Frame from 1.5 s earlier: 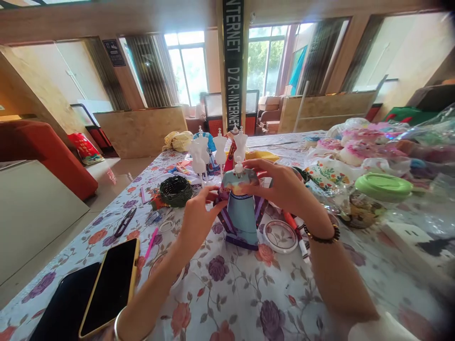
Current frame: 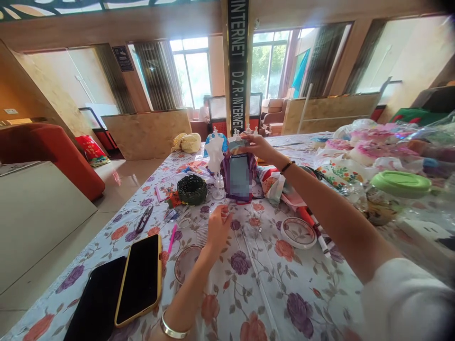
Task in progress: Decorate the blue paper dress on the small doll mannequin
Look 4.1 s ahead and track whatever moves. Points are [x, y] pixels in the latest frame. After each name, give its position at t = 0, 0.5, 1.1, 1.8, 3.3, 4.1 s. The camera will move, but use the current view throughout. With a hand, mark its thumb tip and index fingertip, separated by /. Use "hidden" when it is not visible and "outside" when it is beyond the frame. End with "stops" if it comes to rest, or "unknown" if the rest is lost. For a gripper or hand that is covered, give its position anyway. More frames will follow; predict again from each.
doll mannequin in blue dress with purple trim: [238, 170] [236, 165] [236, 166] [233, 165] [235, 154] [238, 169]
red-handled scissors: hidden [244, 198] [244, 198] [246, 196] [252, 208] [252, 208]
left hand: [230, 214]/[228, 208] [232, 217]/[233, 212] [233, 219]/[235, 215] [249, 207]/[251, 198] [218, 195]/[219, 189] [239, 194]/[236, 192]
right hand: [238, 149]/[238, 142] [236, 145]/[236, 137] [234, 145]/[234, 139] [243, 159]/[242, 141] [240, 153]/[240, 148] [238, 170]/[236, 168]

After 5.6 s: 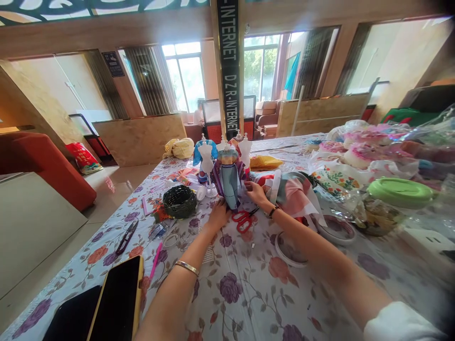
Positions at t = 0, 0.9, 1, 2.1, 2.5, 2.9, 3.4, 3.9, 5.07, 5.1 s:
left hand: [234, 209]/[232, 203] [224, 173]/[217, 165] [225, 177]/[218, 168] [222, 185]/[221, 188] [226, 179]/[226, 183] [242, 172]/[239, 178] [244, 174]/[242, 181] [217, 177]/[221, 179] [217, 176]/[215, 179] [216, 175]/[214, 179]
right hand: [241, 184]/[242, 181] [223, 144]/[227, 148] [223, 144]/[227, 149] [234, 143]/[234, 143] [240, 176]/[242, 176] [246, 163]/[244, 169] [237, 167]/[239, 170] [228, 168]/[235, 172] [239, 171]/[237, 170] [239, 170]/[237, 169]

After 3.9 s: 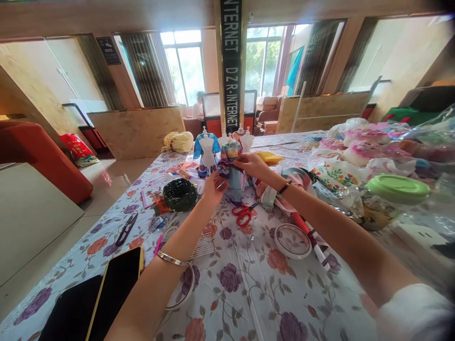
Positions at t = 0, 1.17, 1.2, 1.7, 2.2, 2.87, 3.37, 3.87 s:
left hand: [218, 171]/[222, 173] [219, 169]/[217, 173] [217, 168]/[216, 173] [197, 163]/[196, 166] [196, 159]/[190, 154] [199, 162]/[199, 158] [206, 162]/[202, 157] unknown
right hand: [230, 162]/[237, 166] [240, 165]/[238, 164] [240, 164]/[238, 163] [243, 162]/[243, 165] [252, 152]/[252, 152] [260, 146]/[260, 146] [253, 150]/[252, 151] [242, 157]/[252, 145]

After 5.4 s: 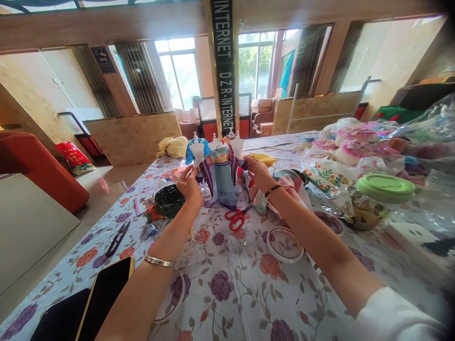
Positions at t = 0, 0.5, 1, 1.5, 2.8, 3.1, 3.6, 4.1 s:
left hand: [195, 167]/[193, 165] [195, 168]/[192, 166] [192, 167]/[191, 165] [195, 169]/[194, 168] [232, 152]/[236, 153] [232, 153]/[238, 154] [229, 154]/[238, 149] [243, 169]/[240, 170]
right hand: [249, 155]/[246, 157] [254, 156]/[252, 156] [254, 154]/[251, 154] [252, 148]/[248, 147] [255, 152]/[262, 154] [256, 151]/[263, 155] [257, 153]/[263, 157] [257, 157]/[263, 160]

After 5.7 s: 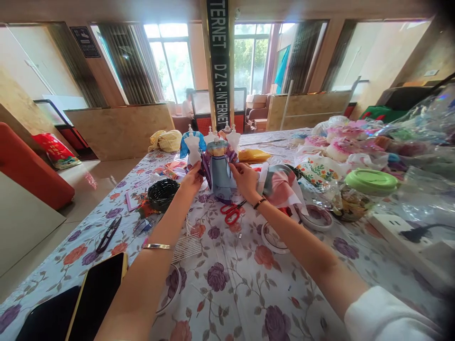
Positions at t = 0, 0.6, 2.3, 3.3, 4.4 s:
right hand: [231, 164]/[233, 171] [234, 165]/[231, 169] [231, 185]/[235, 180] [237, 195]/[239, 195] unknown

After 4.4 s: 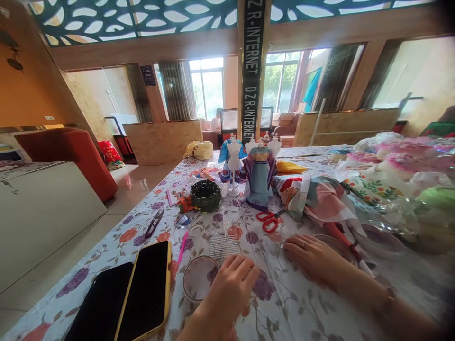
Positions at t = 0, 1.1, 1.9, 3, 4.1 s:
thin white tape ring: [201, 278] [201, 278] [201, 278] [199, 279] [187, 255]
clear sheet of rhinestone stickers: [225, 248] [225, 248] [225, 248] [231, 249] [212, 229]
left hand: [251, 271]/[259, 276] [279, 301]/[269, 306] [270, 296]/[267, 301] [231, 259]/[223, 241] [204, 266]/[223, 252]

